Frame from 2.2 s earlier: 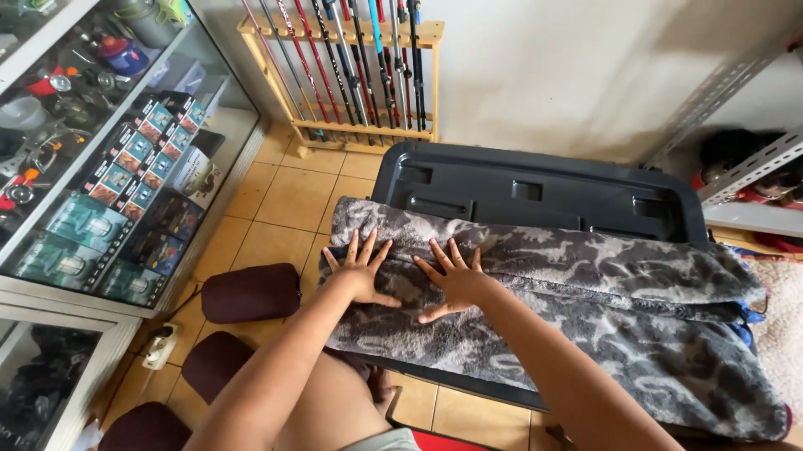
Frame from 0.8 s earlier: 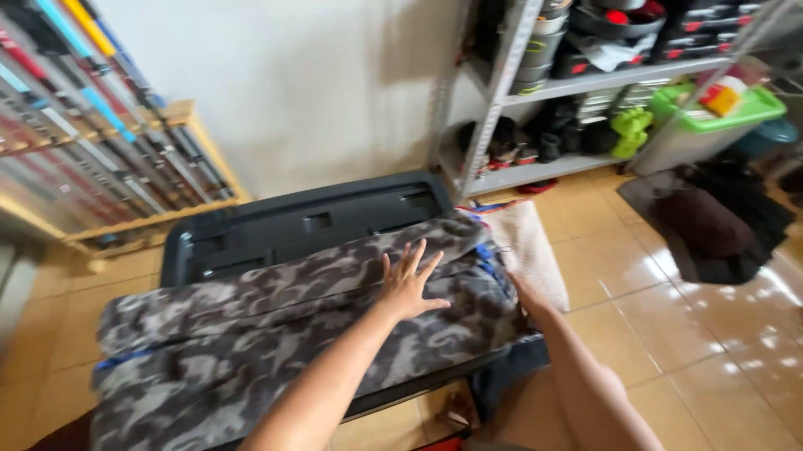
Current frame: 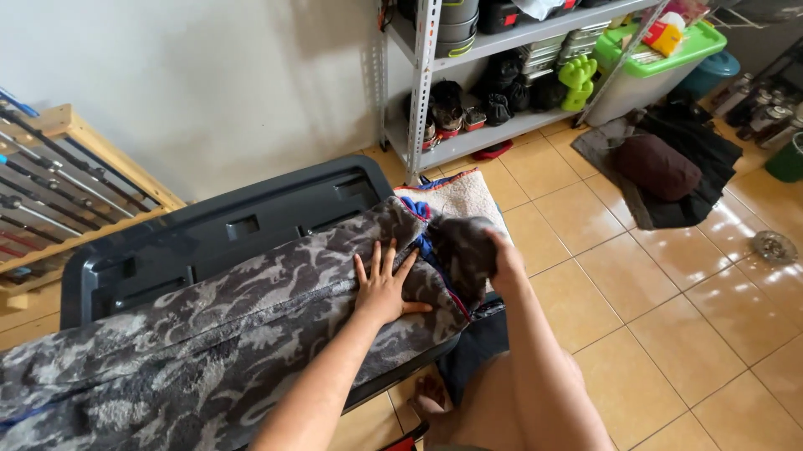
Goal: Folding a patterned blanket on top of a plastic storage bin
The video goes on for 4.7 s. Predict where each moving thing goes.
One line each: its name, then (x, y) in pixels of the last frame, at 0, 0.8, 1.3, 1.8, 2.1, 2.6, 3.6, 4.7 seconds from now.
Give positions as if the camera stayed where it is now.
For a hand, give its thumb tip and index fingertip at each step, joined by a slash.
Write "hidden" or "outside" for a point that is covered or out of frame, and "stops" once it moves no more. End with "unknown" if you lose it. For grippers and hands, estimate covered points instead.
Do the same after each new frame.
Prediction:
grey dinosaur-patterned fleece blanket: (257, 336) (275, 329) (242, 342) (245, 348) (251, 352) (239, 335) (246, 333) (257, 347)
left hand: (431, 313)/(416, 249) (428, 294)/(412, 254) (368, 256)/(357, 226) (327, 290)/(327, 270) (348, 265)/(322, 263) (401, 219)/(398, 207) (389, 257)/(390, 237) (392, 309)/(383, 275)
right hand: (486, 224)/(488, 237) (513, 220)/(512, 220) (387, 310)/(382, 295) (384, 301)/(382, 267) (377, 307)/(381, 287) (407, 297)/(407, 275) (403, 297)/(395, 258) (452, 286)/(471, 282)

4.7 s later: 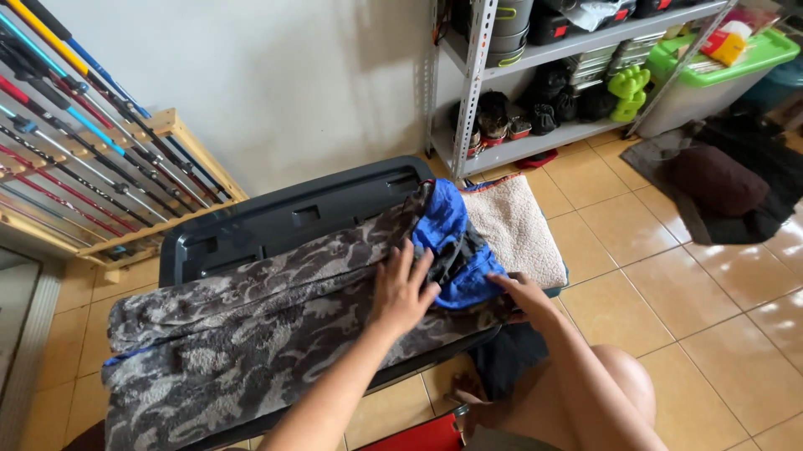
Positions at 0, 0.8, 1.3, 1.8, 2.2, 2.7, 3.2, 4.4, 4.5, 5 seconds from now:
grey dinosaur-patterned fleece blanket: (314, 313) (311, 319) (344, 300) (277, 330) (227, 334) (248, 325) (208, 335) (318, 299) (317, 297) (291, 305)
left hand: (435, 287)/(428, 256) (407, 340)/(417, 316) (237, 392)/(219, 355) (186, 341)/(203, 329) (179, 361)/(186, 357) (245, 293)/(221, 333) (151, 304)/(185, 292) (249, 296)/(253, 292) (248, 296)/(240, 296) (282, 345)/(266, 306)
right hand: (491, 273)/(510, 274) (484, 280)/(498, 276) (530, 263)/(534, 252) (374, 282)/(351, 261) (249, 359)/(239, 330) (321, 367)/(309, 332) (287, 368)/(274, 331) (393, 312)/(405, 289) (387, 314)/(401, 283) (311, 345)/(304, 302)

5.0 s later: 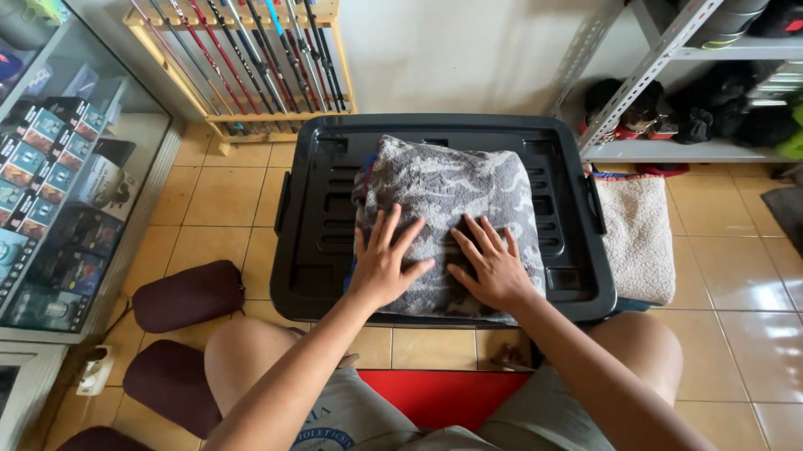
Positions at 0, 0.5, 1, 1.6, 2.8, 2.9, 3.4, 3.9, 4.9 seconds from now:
grey dinosaur-patterned fleece blanket: (445, 228) (445, 228) (444, 234) (442, 241) (430, 255) (435, 251) (436, 244) (453, 248) (720, 372)
left hand: (434, 261)/(424, 220) (417, 260)/(404, 218) (426, 243)/(410, 211) (410, 186)/(390, 168) (384, 167)/(367, 177) (377, 160)/(361, 158) (389, 214)/(363, 190) (419, 200)/(384, 206) (736, 318)/(716, 310)
right hand: (449, 270)/(452, 230) (460, 267)/(466, 230) (453, 265)/(463, 235) (454, 188)/(464, 175) (460, 193)/(471, 178) (472, 188)/(483, 171) (508, 230)/(528, 223) (524, 232)/(518, 235) (734, 444)/(724, 442)

